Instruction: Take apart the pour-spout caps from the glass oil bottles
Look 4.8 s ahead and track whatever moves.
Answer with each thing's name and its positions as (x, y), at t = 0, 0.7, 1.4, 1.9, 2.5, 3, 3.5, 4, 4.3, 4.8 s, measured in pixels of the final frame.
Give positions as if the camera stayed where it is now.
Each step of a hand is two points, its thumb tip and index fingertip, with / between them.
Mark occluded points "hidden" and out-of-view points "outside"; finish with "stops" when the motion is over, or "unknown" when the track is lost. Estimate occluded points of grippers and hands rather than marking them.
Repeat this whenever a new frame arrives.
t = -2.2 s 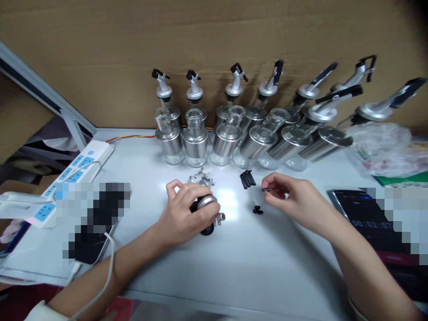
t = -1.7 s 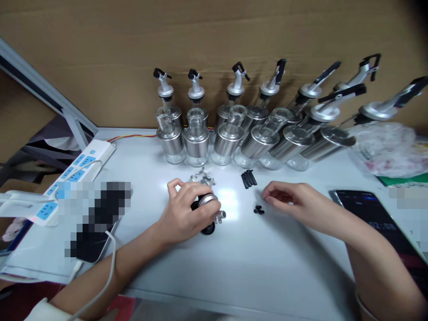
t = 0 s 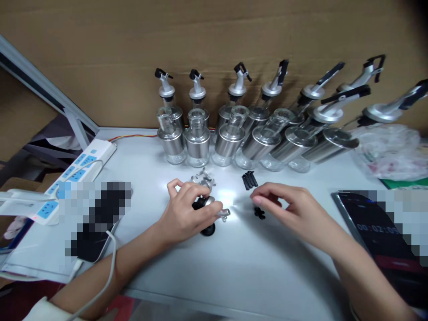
silver pour-spout body: (215, 210) (225, 220) (226, 208) (226, 213) (223, 217) (202, 178) (192, 176) hidden hidden hidden
black round rubber stopper: (199, 203) (213, 229) (225, 222) (236, 217) (234, 221) (253, 203) (234, 205) (219, 220) stops
left hand: (214, 206)/(218, 207) (225, 225)/(221, 211) (227, 229)/(211, 210) (225, 218)/(213, 206) (218, 212)/(210, 209) (191, 175)/(193, 178) (193, 176)/(194, 175) (225, 254)/(223, 205) (223, 241)/(222, 199) (207, 197)/(208, 185)
right hand: (250, 198)/(251, 205) (226, 220)/(224, 220) (229, 218)/(220, 199) (232, 215)/(242, 218) (235, 224)/(234, 238) (254, 211)/(257, 220) (237, 212)/(233, 209) (233, 230)/(224, 223) (235, 222)/(225, 222) (246, 207)/(237, 208)

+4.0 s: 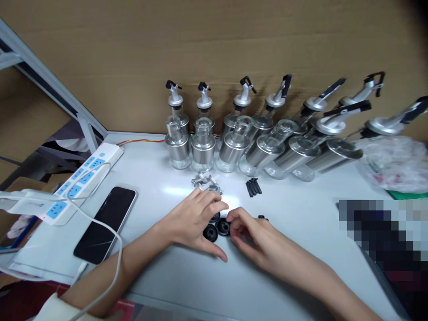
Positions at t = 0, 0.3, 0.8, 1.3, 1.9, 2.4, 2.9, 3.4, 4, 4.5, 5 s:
glass oil bottle with steel sleeve: (296, 154) (296, 154) (296, 154) (296, 154) (339, 169) (232, 250) (231, 254) (211, 274) (207, 268) (271, 203) (316, 157)
silver pour spout with black stopper: (332, 124) (332, 124) (332, 124) (332, 124) hidden (256, 211) (261, 213) (267, 211) (266, 216) (328, 170) (375, 135)
black spout lever: (350, 109) (350, 109) (350, 109) (350, 109) hidden (278, 198) (286, 199) (271, 183) (290, 218) (348, 168) (387, 136)
left hand: (230, 261)/(229, 211) (228, 247)/(227, 205) (212, 202)/(213, 190) (211, 195)/(211, 167) (219, 227)/(218, 196) (254, 285)/(246, 230) (246, 297)/(241, 241) (188, 309)/(252, 313) (192, 258)/(249, 272) (225, 243)/(261, 269) (203, 197)/(218, 202)
right hand: (238, 237)/(229, 229) (240, 229)/(230, 229) (251, 214)/(242, 214) (344, 126)/(358, 114) (419, 108)/outside (229, 192)/(236, 207) (238, 195)/(271, 217) (258, 185)/(259, 227) (249, 233)/(250, 240) unknown

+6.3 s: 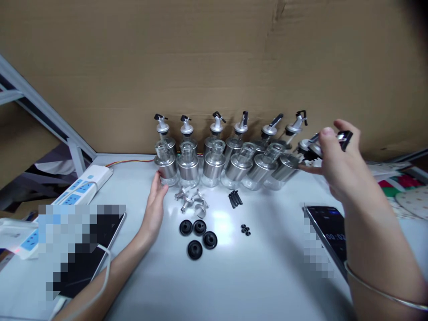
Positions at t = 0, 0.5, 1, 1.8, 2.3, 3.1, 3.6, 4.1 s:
silver pour spout with black stopper: (317, 148) (236, 212) (210, 225) (220, 253) (207, 228) (205, 229) (211, 239) (209, 240)
black spout lever: (344, 139) (244, 204) (217, 213) (226, 221) (232, 209) (239, 196) stops
small black spout plug: hidden hidden hidden (226, 235) (208, 210) (206, 209) (215, 220) hidden
left hand: (166, 183)/(159, 170) (196, 218)/(201, 206) (217, 234)/(209, 223) (220, 256)/(216, 251) (209, 233)/(207, 226) (208, 238)/(205, 226) (209, 254)/(207, 241) (215, 266)/(207, 234)
right hand: (320, 131)/(330, 125) (229, 197)/(235, 204) (215, 224)/(212, 207) (232, 215)/(219, 223) (250, 196)/(245, 198) (249, 197)/(237, 191) (222, 224)/(211, 217) (220, 227)/(217, 236)

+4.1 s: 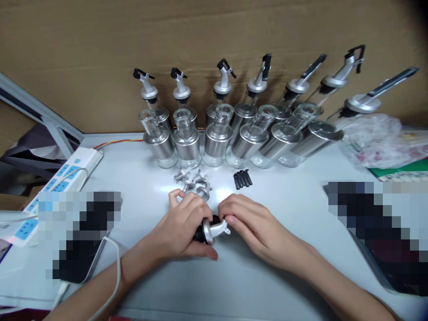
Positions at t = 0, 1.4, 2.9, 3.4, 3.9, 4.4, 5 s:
silver pour spout with black stopper: (212, 231) (217, 221) (214, 217) (214, 222) (216, 220) (223, 219) (215, 214)
small black spout plug: hidden hidden hidden hidden hidden (234, 208) (242, 190)
left hand: (220, 265)/(210, 222) (217, 226)/(219, 212) (211, 225)/(223, 228) (212, 225)/(222, 232) (215, 224)/(227, 227) (224, 234)/(223, 222) (222, 235)/(215, 209)
right hand: (225, 216)/(221, 225) (230, 217)/(234, 226) (232, 209)/(231, 220) (229, 206)/(236, 230) (230, 201)/(244, 225) (231, 194)/(244, 220) (245, 188)/(243, 199)

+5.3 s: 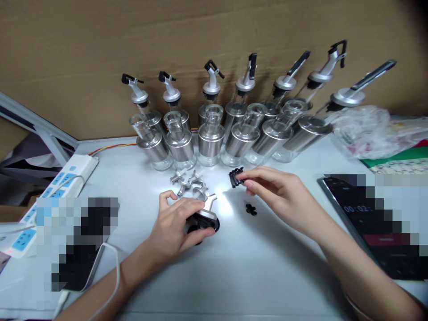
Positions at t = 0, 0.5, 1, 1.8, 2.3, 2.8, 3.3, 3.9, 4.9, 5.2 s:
silver pour spout with black stopper: (207, 211) (207, 210) (206, 209) (207, 209) (207, 209) (207, 209) (207, 209) (207, 209) (208, 210) (213, 218)
small black spout plug: (241, 182) (253, 201) (251, 204) (253, 206) (253, 206) (252, 208) (250, 204) (248, 203) (248, 206) hidden
left hand: (214, 228)/(206, 209) (214, 226)/(205, 208) (213, 226)/(205, 207) (214, 225)/(205, 208) (214, 226)/(203, 207) (214, 226)/(204, 207) (213, 225)/(203, 208) (214, 226)/(204, 207) (215, 228)/(207, 209) (216, 232)/(213, 216)
right hand: (243, 184)/(237, 180) (248, 193)/(254, 208) (254, 200)/(244, 206) (262, 207)/(248, 208) (262, 208)/(253, 209) (261, 216)/(243, 202) (257, 209)/(244, 206) (246, 215)/(238, 206) (242, 216)/(238, 211) (219, 230)/(218, 224)

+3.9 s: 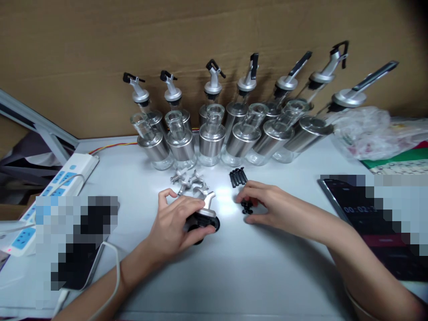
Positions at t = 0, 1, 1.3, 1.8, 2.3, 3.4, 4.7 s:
silver pour spout with black stopper: (208, 209) (209, 210) (214, 218) (220, 203) (223, 210) (221, 219) (216, 222)
left hand: (214, 226)/(205, 207) (216, 227)/(208, 208) (217, 231)/(214, 216) (211, 224)/(222, 207) (208, 215)/(208, 203) (209, 215)/(212, 211) (212, 225)/(207, 223)
right hand: (246, 215)/(239, 206) (242, 216)/(238, 211) (220, 230)/(219, 224) (222, 206)/(213, 196) (226, 209)/(231, 206) (222, 220)/(228, 218) (216, 222)/(224, 216)

